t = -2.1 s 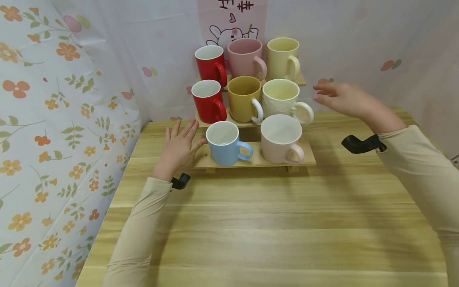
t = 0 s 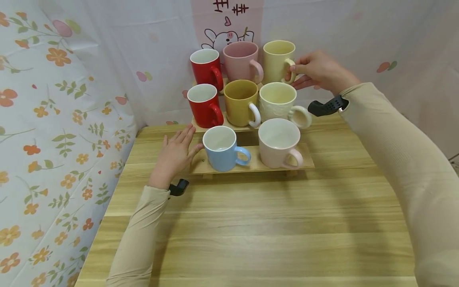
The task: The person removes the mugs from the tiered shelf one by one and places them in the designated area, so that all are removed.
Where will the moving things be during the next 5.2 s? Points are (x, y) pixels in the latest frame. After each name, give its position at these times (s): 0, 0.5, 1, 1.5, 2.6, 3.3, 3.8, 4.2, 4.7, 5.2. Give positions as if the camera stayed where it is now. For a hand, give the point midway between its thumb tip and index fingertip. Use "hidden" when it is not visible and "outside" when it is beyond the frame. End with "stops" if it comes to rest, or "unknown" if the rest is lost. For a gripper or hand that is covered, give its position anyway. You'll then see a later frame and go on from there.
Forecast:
plain pale yellow mug: (278, 61) (283, 60) (298, 61) (317, 57) (318, 88) (308, 100) (302, 106) stops
right hand: (290, 69) (297, 71) (312, 69) (331, 66) (328, 98) (315, 112) (307, 117) (308, 117) (309, 120) (306, 120)

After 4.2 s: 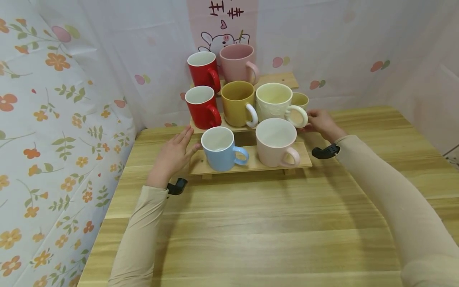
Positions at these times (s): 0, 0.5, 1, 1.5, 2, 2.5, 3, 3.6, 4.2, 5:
right hand: (304, 117) (306, 121) (302, 121) (302, 121) (310, 115) (315, 103) (310, 90) (296, 81) (281, 73) (258, 71)

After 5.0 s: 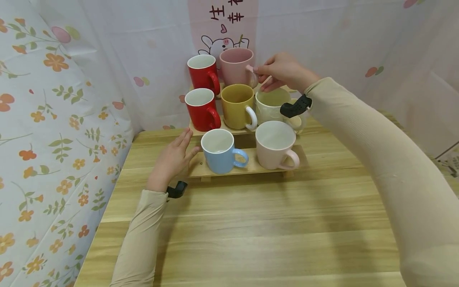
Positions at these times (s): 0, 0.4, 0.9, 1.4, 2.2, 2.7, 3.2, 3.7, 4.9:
dusty pink mug: (237, 66) (237, 65) (237, 66) (246, 65) (270, 60) (287, 60) (306, 60) (326, 63) (325, 95)
right hand: (258, 74) (253, 76) (252, 76) (261, 72) (284, 66) (302, 66) (321, 66) (339, 69) (337, 103)

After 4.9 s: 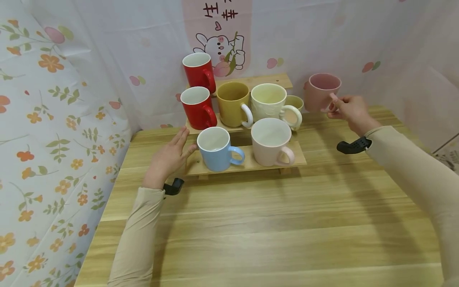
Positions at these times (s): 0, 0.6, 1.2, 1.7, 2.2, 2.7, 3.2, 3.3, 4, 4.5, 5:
dusty pink mug: (321, 92) (319, 103) (316, 106) (313, 105) (313, 105) (312, 106) (307, 105) stops
right hand: (333, 100) (329, 111) (325, 115) (323, 114) (325, 115) (328, 113) (328, 102) (327, 100) (319, 91) (309, 80) (294, 74)

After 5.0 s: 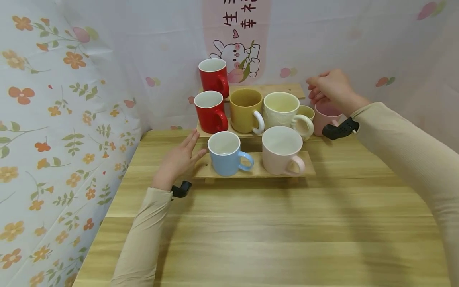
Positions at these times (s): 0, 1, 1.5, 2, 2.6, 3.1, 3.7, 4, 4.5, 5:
red mug with white interior: (214, 76) (214, 76) (214, 76) (214, 76) (214, 76) (214, 76) (213, 76) (214, 76) (215, 72) (225, 68)
right hand: (309, 84) (277, 77) (263, 76) (249, 76) (236, 76) (226, 77) (221, 83) (222, 83) (223, 78) (233, 73)

